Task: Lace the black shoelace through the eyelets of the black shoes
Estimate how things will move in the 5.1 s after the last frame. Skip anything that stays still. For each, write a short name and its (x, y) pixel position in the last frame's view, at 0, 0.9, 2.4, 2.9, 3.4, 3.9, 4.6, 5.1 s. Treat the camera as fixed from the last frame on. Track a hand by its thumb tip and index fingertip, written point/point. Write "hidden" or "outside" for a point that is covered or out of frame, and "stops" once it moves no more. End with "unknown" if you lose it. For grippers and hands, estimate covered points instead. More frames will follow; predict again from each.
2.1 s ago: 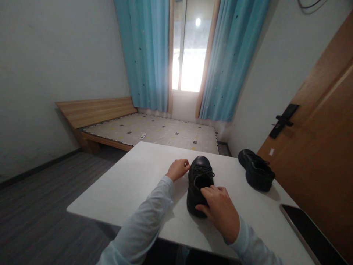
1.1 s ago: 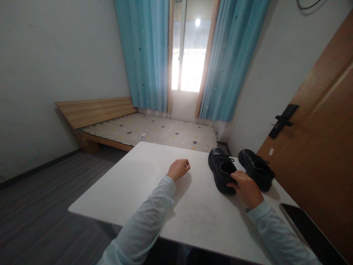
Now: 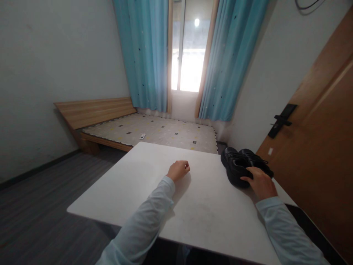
black leather shoe: (236, 167) (237, 168) (235, 167) (231, 165) (214, 166) (198, 179) (196, 184) (196, 187)
black shoelace: (235, 156) (235, 157) (235, 156) (227, 155) (215, 154) (199, 165) (199, 169) (198, 168)
left hand: (188, 168)/(188, 169) (188, 168)/(189, 169) (188, 168)/(189, 170) (190, 169)/(191, 170) (192, 164)/(193, 168) (189, 155)/(190, 158) (192, 160)/(192, 161) (192, 159)/(195, 159)
right hand: (243, 174)/(243, 170) (260, 189)/(268, 188) (237, 173)/(237, 166) (229, 164)/(226, 159) (207, 171)/(204, 168) (189, 191)/(187, 191) (189, 201)/(188, 194) (204, 168)/(203, 165)

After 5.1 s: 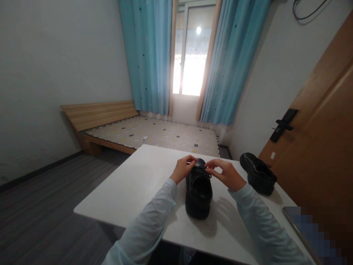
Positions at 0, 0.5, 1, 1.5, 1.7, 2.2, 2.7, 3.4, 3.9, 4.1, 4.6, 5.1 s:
left hand: (195, 162)/(197, 163) (194, 162)/(199, 163) (200, 162)/(202, 165) (198, 160)/(201, 168) (198, 161)/(201, 168) (199, 162)/(201, 168) (200, 165)/(201, 168) (202, 170)/(198, 170) (186, 151)/(185, 155) (186, 154)/(184, 154) (199, 167)/(203, 166) (199, 169)/(204, 168)
right hand: (206, 171)/(206, 168) (203, 176)/(202, 172) (203, 171)/(204, 173) (208, 167)/(209, 169) (212, 164)/(211, 167) (218, 160)/(217, 165) (221, 159)/(221, 164) (220, 160)/(221, 164) (210, 166)/(212, 167) (207, 170)/(207, 171) (202, 175)/(198, 174) (201, 175)/(199, 176)

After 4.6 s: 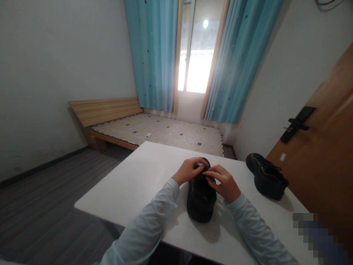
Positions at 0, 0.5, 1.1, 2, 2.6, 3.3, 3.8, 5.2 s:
left hand: (203, 167)/(208, 166) (204, 169)/(209, 169) (204, 169)/(209, 169) (205, 169)/(209, 169) (206, 167)/(209, 169) (203, 162)/(207, 169) (201, 160)/(207, 167) (205, 173)/(201, 172)
right hand: (208, 176)/(202, 175) (206, 176)/(203, 177) (206, 174)/(203, 178) (206, 171)/(208, 175) (210, 173)/(208, 172) (209, 176)/(206, 176) (215, 170)/(214, 170) (213, 173)/(214, 175)

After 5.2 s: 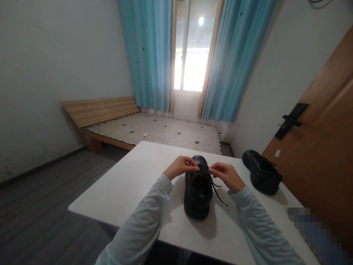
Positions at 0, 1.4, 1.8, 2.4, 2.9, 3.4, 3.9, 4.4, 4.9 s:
left hand: (200, 169)/(197, 169) (202, 169)/(199, 170) (201, 167)/(199, 168) (202, 171)/(198, 172) (202, 166)/(198, 167) (203, 171)/(201, 165) (197, 169)/(197, 165) (193, 166)/(196, 163) (200, 165)/(193, 168)
right hand: (209, 169)/(209, 172) (206, 167)/(206, 170) (206, 166)/(206, 169) (204, 169)/(206, 171) (206, 166)/(207, 169) (206, 165)/(207, 164) (207, 171)/(208, 165) (210, 170)/(208, 169) (208, 174)/(207, 171)

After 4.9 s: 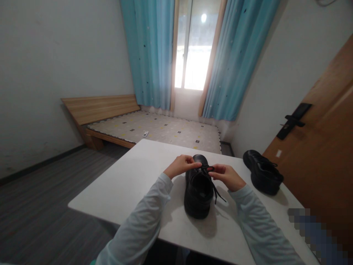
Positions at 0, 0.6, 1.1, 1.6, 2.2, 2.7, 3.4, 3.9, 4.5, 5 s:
left hand: (201, 164)/(194, 167) (201, 169)/(196, 170) (197, 159)/(195, 161) (198, 156)/(195, 160) (199, 155)/(194, 158) (199, 162)/(195, 163) (198, 168)/(196, 167) (197, 160)/(195, 161) (194, 161)/(191, 166) (197, 168)/(195, 168)
right hand: (209, 173)/(207, 171) (211, 168)/(212, 169) (218, 163)/(218, 166) (220, 160)/(222, 166) (221, 159)/(220, 164) (219, 159)/(218, 164) (205, 180)/(208, 170) (206, 182)/(207, 171) (207, 168)/(209, 170) (206, 167)/(209, 169)

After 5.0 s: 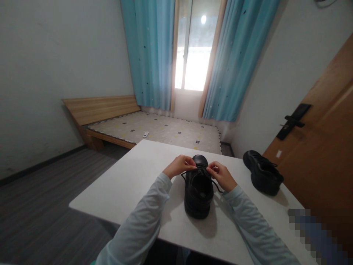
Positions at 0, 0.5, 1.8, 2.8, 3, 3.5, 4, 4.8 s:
black shoelace: (201, 169) (202, 169) (205, 168) (206, 167) (206, 168) (209, 167) stops
left hand: (197, 169)/(195, 168) (199, 168)/(196, 168) (193, 163)/(199, 165) stops
right hand: (206, 168)/(208, 170) (207, 165)/(208, 168) (207, 164)/(209, 167) (207, 168)/(209, 166) (207, 168)/(210, 170) (217, 159)/(220, 161) (218, 162)/(220, 160) (218, 163)/(221, 164)

